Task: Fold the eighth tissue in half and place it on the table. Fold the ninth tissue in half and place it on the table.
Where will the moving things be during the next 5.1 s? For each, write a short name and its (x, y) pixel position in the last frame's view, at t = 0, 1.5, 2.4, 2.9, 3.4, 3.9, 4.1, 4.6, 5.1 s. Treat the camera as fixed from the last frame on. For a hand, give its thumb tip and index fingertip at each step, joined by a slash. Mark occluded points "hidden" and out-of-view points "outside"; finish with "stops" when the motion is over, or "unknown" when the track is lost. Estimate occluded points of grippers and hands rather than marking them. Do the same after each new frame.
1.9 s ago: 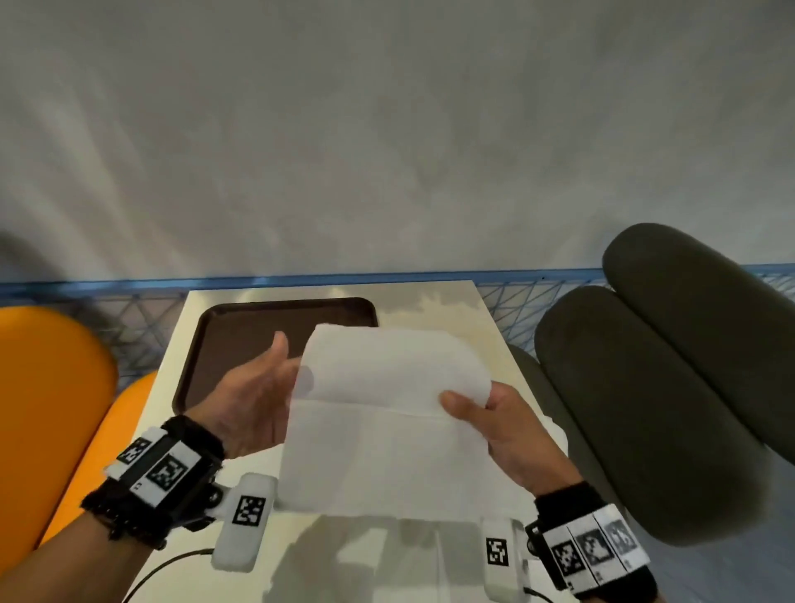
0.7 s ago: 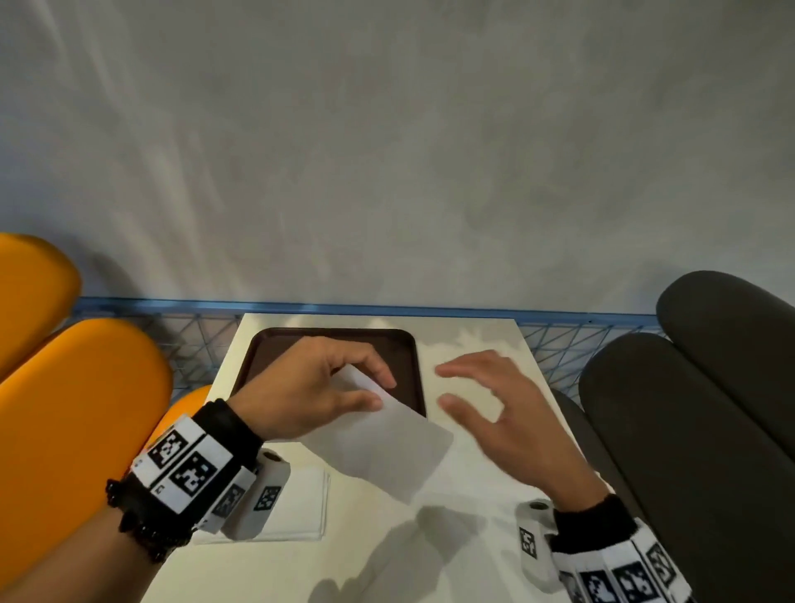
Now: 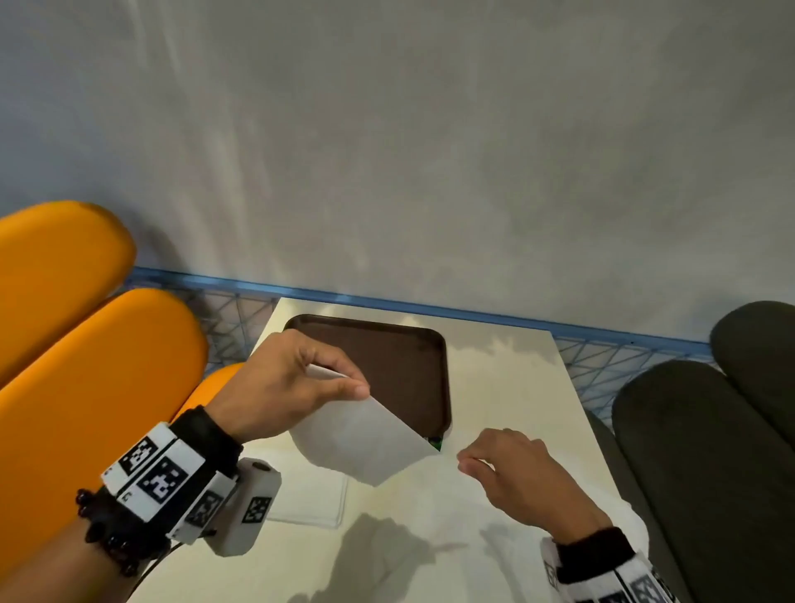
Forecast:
white paper tissue: (356, 435) (280, 483) (280, 483) (280, 483) (280, 483) hidden hidden hidden hidden
white paper tissue: hidden hidden outside (538, 590) (602, 504) (593, 537) (562, 536) (494, 524) (411, 486)
left hand: (369, 387)/(367, 391) (240, 480)/(232, 455) (479, 599)/(497, 529) (534, 580)/(532, 575) (550, 497)/(539, 484) (532, 465)/(552, 469) (549, 471)/(540, 477) (504, 482)/(521, 449) (424, 415)/(420, 417)
right hand: (457, 459)/(454, 458) (324, 475)/(333, 455) outside outside/(528, 585) (646, 508)/(628, 491) (687, 544)/(681, 544) (675, 537)/(676, 546) (526, 495)/(513, 492) (502, 494)/(507, 514)

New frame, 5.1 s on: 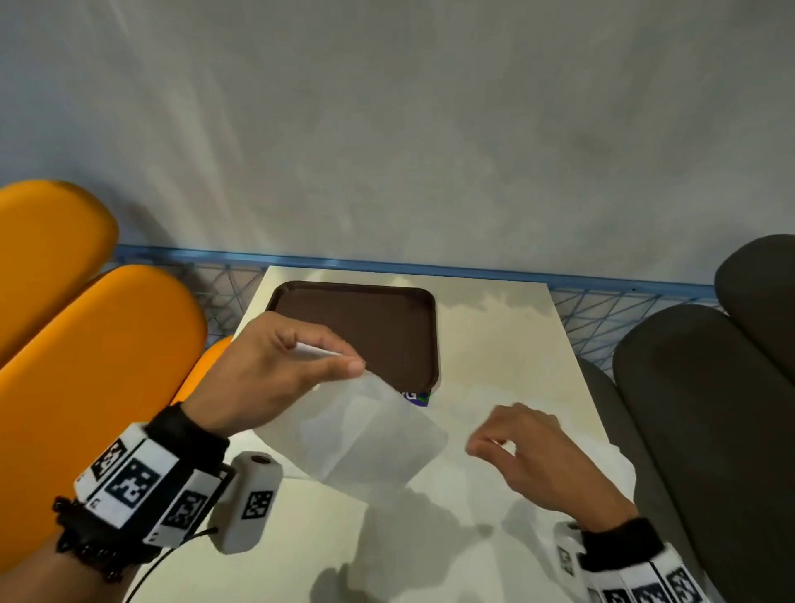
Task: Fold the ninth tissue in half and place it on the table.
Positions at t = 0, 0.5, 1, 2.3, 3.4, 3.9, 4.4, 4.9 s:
white paper tissue: (354, 435) (274, 453) (252, 452) (277, 446) stops
white paper tissue: hidden hidden hidden hidden (539, 525) (451, 462) (376, 418) (361, 415)
left hand: (360, 365)/(362, 367) (270, 418)/(283, 375) (217, 448)/(217, 462) (352, 477)/(354, 461) (531, 458)/(517, 461) (431, 429)/(435, 416) (309, 373)/(330, 350) (325, 367)/(324, 355)
right hand: (463, 441)/(469, 459) (313, 437)/(344, 463) (303, 461)/(313, 474) (421, 502)/(418, 514) (548, 553)/(543, 547) (502, 471)/(490, 480) (448, 404)/(444, 378) (483, 428)/(455, 422)

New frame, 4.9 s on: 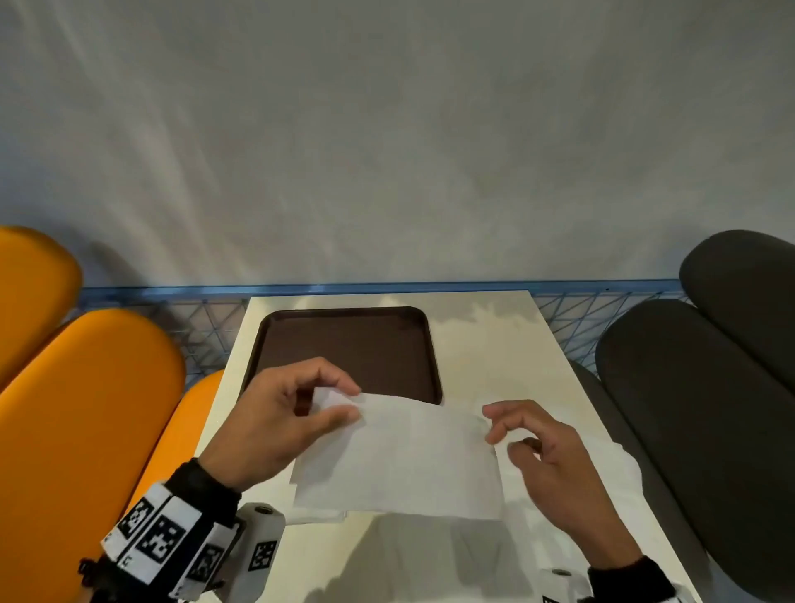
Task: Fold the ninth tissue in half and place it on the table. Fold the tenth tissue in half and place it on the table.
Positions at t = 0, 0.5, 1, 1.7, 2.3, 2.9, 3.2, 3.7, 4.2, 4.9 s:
white paper tissue: (400, 455) (347, 476) (334, 514) (271, 519) (274, 483) (298, 489) stops
white paper tissue: hidden hidden hidden hidden hidden hidden hidden (515, 534) (523, 513) (441, 464)
left hand: (362, 410)/(357, 397) (386, 444)/(388, 424) (385, 480)/(385, 482) (235, 502)/(246, 507) (235, 486)/(223, 487) (308, 487)/(303, 463) (439, 480)/(432, 480) (479, 472)/(464, 474) (483, 458)/(477, 460) (381, 408)/(394, 393)
right hand: (514, 449)/(491, 448) (372, 436)/(393, 464) (381, 512)/(373, 473) (320, 527)/(329, 539) (329, 471)/(336, 490) (358, 486)/(355, 482) (524, 533)/(520, 546) (528, 582)/(526, 565) (544, 554)/(555, 558) (484, 432)/(467, 425)

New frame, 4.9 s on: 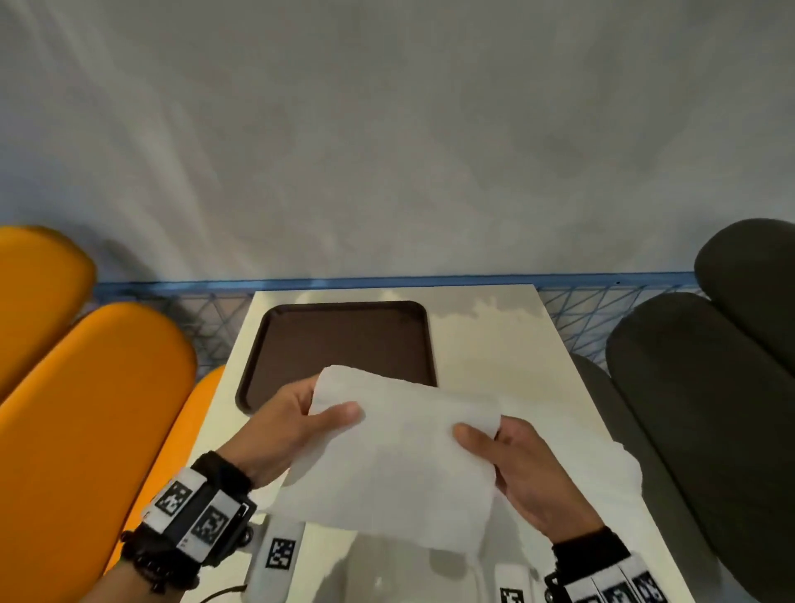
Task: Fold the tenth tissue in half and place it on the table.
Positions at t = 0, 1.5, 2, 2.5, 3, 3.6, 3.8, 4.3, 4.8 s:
white paper tissue: (395, 458) (277, 442) (263, 491) (251, 520) (266, 473) (280, 479) stops
left hand: (353, 401)/(368, 386) (312, 392)/(320, 384) (307, 458)/(307, 464) (228, 485)/(235, 491) (230, 473)/(207, 482) (263, 486)/(263, 460) (339, 475)/(342, 462) (501, 476)/(483, 444) (491, 469)/(483, 466)
right hand: (453, 427)/(442, 420) (323, 402)/(326, 404) (294, 488)/(316, 496) (279, 515)/(299, 521) (316, 461)/(320, 476) (306, 466)/(307, 456) (414, 470)/(411, 479) (520, 556)/(523, 540) (530, 545)/(532, 529)

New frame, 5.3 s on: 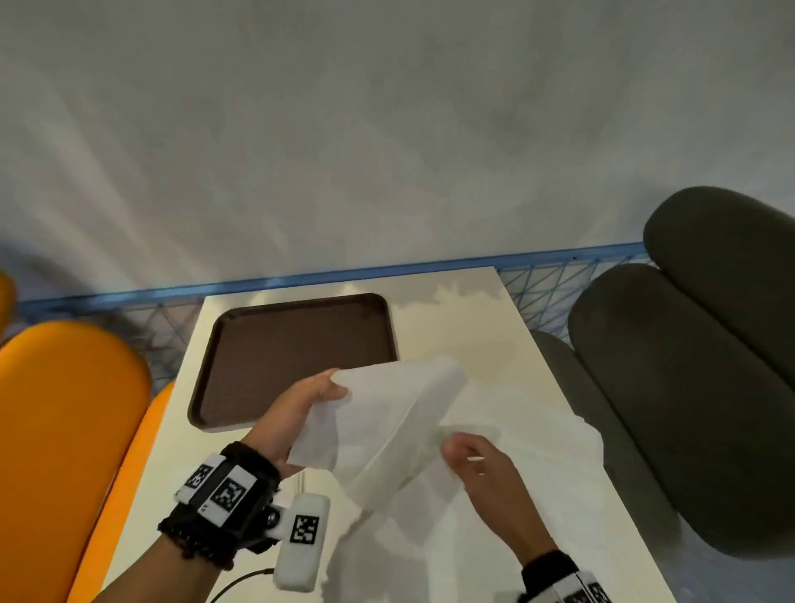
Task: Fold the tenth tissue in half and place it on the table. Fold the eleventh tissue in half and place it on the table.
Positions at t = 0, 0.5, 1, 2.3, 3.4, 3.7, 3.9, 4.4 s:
white paper tissue: (379, 429) (266, 485) (282, 441) (175, 551) (225, 493) (229, 490) (240, 496) (240, 496)
left hand: (352, 397)/(366, 387) (219, 455)/(261, 441) (233, 421)/(259, 389) (194, 474)/(198, 473) (187, 496)/(162, 511) (187, 487)/(167, 492) (225, 499)/(221, 471) (373, 492)/(369, 484)
right hand: (443, 443)/(449, 439) (316, 471)/(323, 465) (363, 411)/(351, 386) (355, 501)/(368, 497) (280, 476)/(285, 495) (286, 464)/(295, 471) (262, 499)/(260, 477) (449, 515)/(452, 515)

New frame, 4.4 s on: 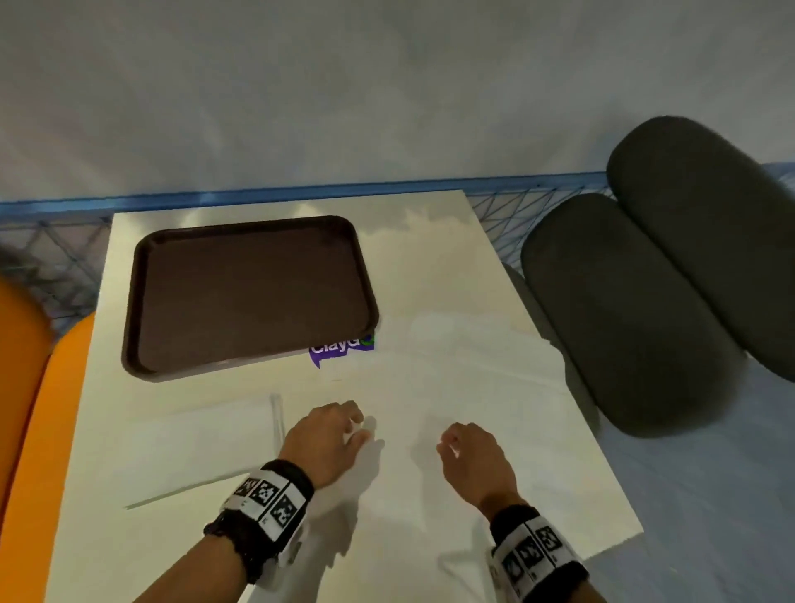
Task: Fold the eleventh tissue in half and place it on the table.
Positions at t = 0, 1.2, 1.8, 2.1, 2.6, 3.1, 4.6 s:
white paper tissue: hidden (518, 401) (426, 380) (372, 410) (369, 419) (363, 443) (322, 540)
left hand: (367, 428)/(360, 421) (498, 355)/(476, 352) (371, 392)/(345, 366) (312, 399)/(286, 319) (262, 399)/(282, 348) (232, 399)/(264, 390) (328, 483)/(318, 488)
right hand: (442, 440)/(442, 439) (511, 460)/(510, 446) (484, 363)/(462, 359) (443, 397)/(423, 364) (456, 410)/(435, 368) (471, 401)/(470, 436) (410, 465)/(423, 466)

